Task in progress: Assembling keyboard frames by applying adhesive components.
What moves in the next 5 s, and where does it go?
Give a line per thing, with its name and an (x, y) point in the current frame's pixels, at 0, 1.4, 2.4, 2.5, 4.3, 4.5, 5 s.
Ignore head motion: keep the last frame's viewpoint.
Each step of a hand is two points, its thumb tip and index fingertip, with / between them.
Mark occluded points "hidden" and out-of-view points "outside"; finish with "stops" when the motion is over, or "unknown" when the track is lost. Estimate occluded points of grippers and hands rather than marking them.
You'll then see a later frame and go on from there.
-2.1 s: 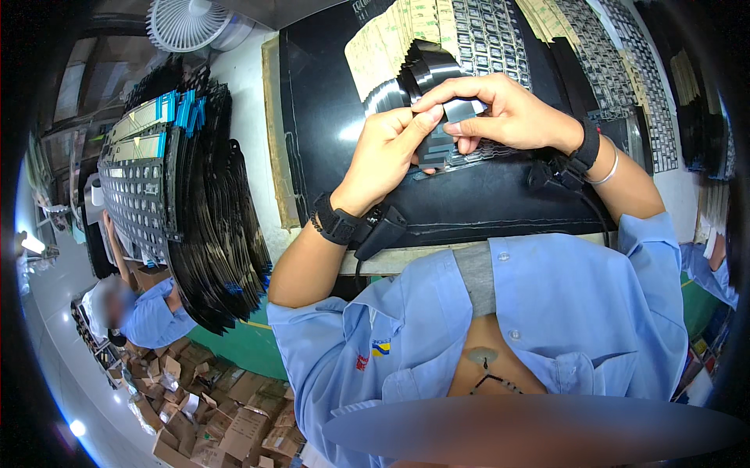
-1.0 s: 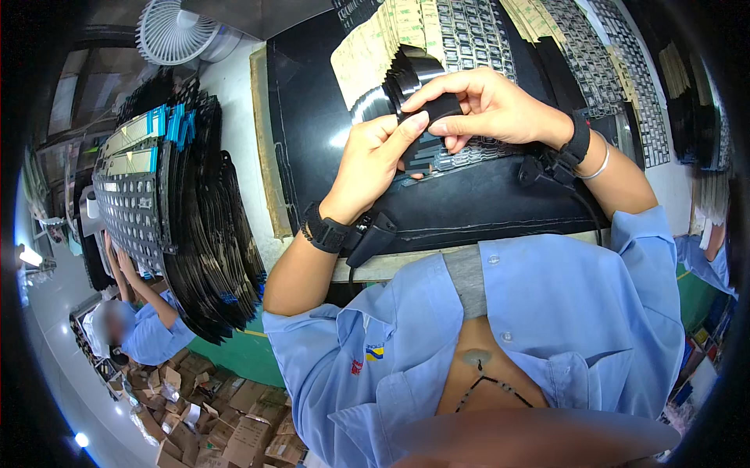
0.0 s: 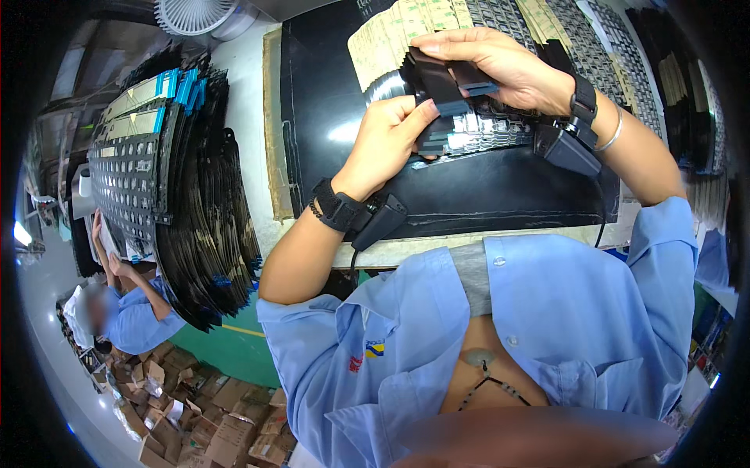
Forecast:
bunch of keyboard membranes with black ribbon tails: (457, 64) (463, 47) (456, 62) (456, 63) (458, 64) (464, 65) (442, 50)
keyboard membrane sheet with yellow adhesive backing: (492, 47) (640, 72) stops
right hand: (432, 46)/(412, 46) (633, 113)/(628, 95) (524, 55)/(531, 30) (508, 56)/(520, 31) (657, 72)/(659, 63) (630, 54)/(627, 39) (467, 89)/(439, 63)

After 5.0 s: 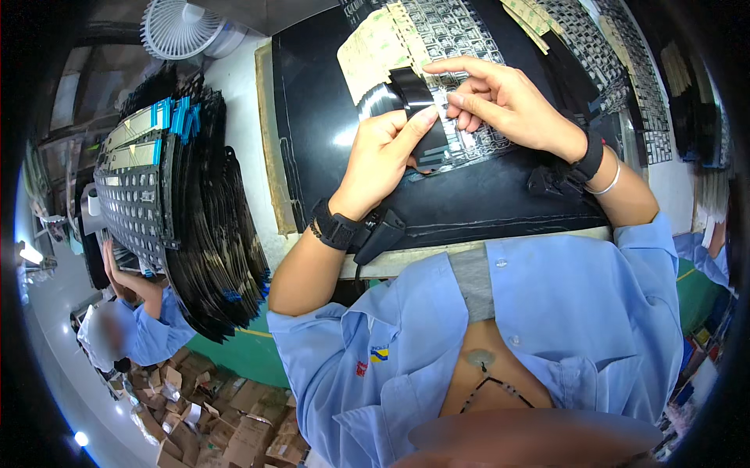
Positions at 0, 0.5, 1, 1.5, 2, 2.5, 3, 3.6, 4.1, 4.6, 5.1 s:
stack of keyboard membranes with black ribbon tails: hidden hidden hidden hidden hidden hidden outside outside (423, 62) (416, 53) (423, 50)
bunch of keyboard membranes with black ribbon tails: (431, 56) (435, 55) (433, 57) (433, 56) (439, 59) (445, 65) (449, 73) (546, 25) (575, 29) stops
left hand: (431, 114)/(437, 135) (431, 114)/(434, 138) (433, 115)/(432, 141) (436, 114)/(435, 141) (432, 112)/(435, 139) (429, 111)/(433, 142) (402, 106)/(428, 134) (408, 143)/(441, 129) (374, 108)/(347, 80) (389, 114)/(365, 97) (422, 125)/(438, 120)
right hand: (459, 96)/(428, 71) (457, 98)/(430, 73) (453, 99)/(430, 78) (455, 108)/(425, 78) (444, 142)/(411, 98) (450, 138)/(411, 100) (517, 65)/(505, 25) (569, 4)/outside (489, 69)/(463, 30) (430, 111)/(414, 99) (432, 110)/(404, 83)

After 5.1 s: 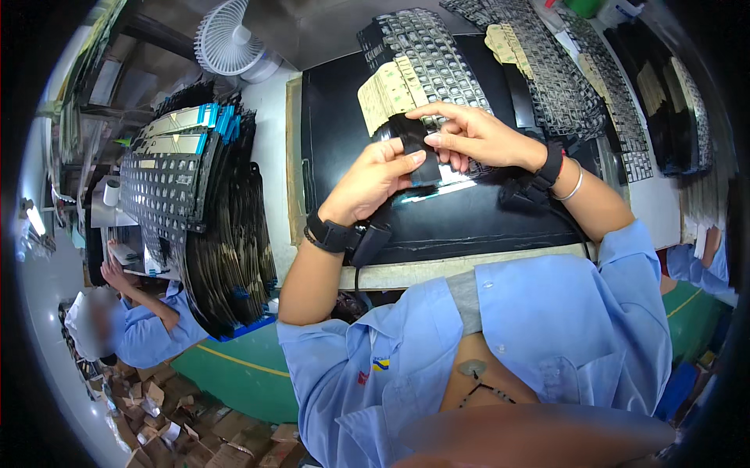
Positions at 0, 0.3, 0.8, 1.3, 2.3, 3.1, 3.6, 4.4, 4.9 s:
stack of keyboard membranes with black ribbon tails: (427, 91) (426, 92) (432, 97) (432, 99) (431, 98) (433, 99) (422, 106) (445, 114) (434, 98)
keyboard membrane sheet with yellow adhesive backing: hidden hidden hidden hidden hidden (452, 97) (475, 109) (677, 89) (677, 89)
right hand: (432, 142)/(410, 120) (435, 170)/(406, 138) (435, 172)/(409, 147) (436, 156)/(407, 147) (436, 145)/(409, 140) (436, 144)/(410, 136) (452, 78)/(430, 57) (578, 94)/(555, 72) (443, 175)/(414, 119)

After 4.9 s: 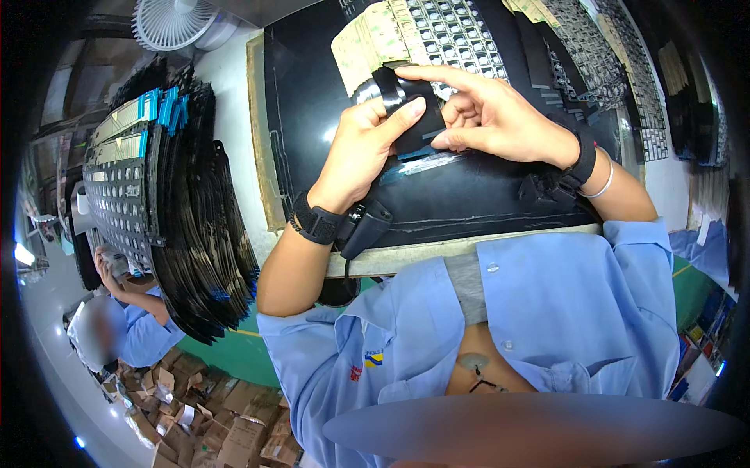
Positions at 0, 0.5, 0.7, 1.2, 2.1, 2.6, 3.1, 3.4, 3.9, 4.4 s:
stack of keyboard membranes with black ribbon tails: (431, 49) (429, 51) (430, 51) (413, 32) (429, 53) (422, 38) (426, 42) (428, 48) stops
keyboard membrane sheet with yellow adhesive backing: hidden hidden (453, 49) (447, 27) (639, 63) stops
left hand: (419, 106)/(427, 108) (421, 107)/(426, 119) (421, 108)/(426, 119) (405, 114)/(411, 118) (411, 108)/(418, 115) (417, 106)/(426, 110) (422, 113)/(427, 113) (420, 112)/(424, 109) (419, 112)/(424, 107) (422, 118)/(430, 112)
right hand: (442, 145)/(404, 75) (446, 130)/(409, 73) (449, 124)/(411, 68) (405, 79)/(388, 69) (653, 91)/(648, 70) (446, 127)/(410, 74) (431, 139)/(401, 106) (434, 138)/(402, 106) (434, 132)/(400, 107) (435, 124)/(401, 108)

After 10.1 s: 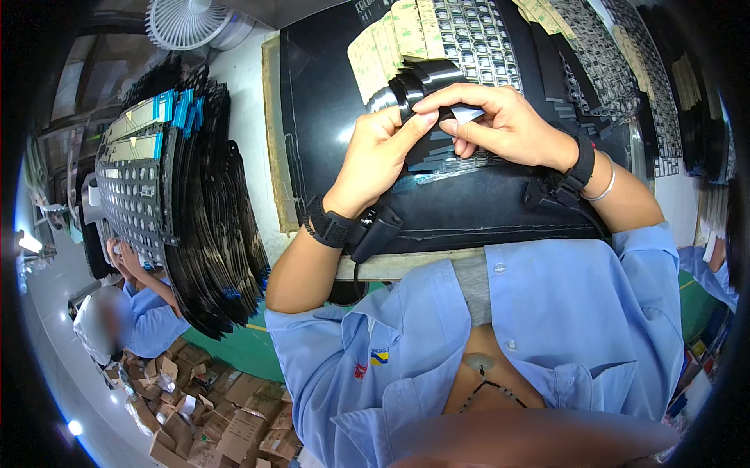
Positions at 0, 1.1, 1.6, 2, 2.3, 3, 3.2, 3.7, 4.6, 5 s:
left hand: (427, 120)/(437, 125) (435, 118)/(442, 126) (432, 119)/(432, 139) (434, 123)/(439, 138) (434, 122)/(432, 146) stops
right hand: (450, 128)/(422, 110) (450, 144)/(422, 112) (450, 137)/(424, 110) (452, 141)/(425, 111) (451, 137)/(426, 107) (452, 140)/(423, 108) (448, 140)/(423, 108) (453, 138)/(425, 108) stops

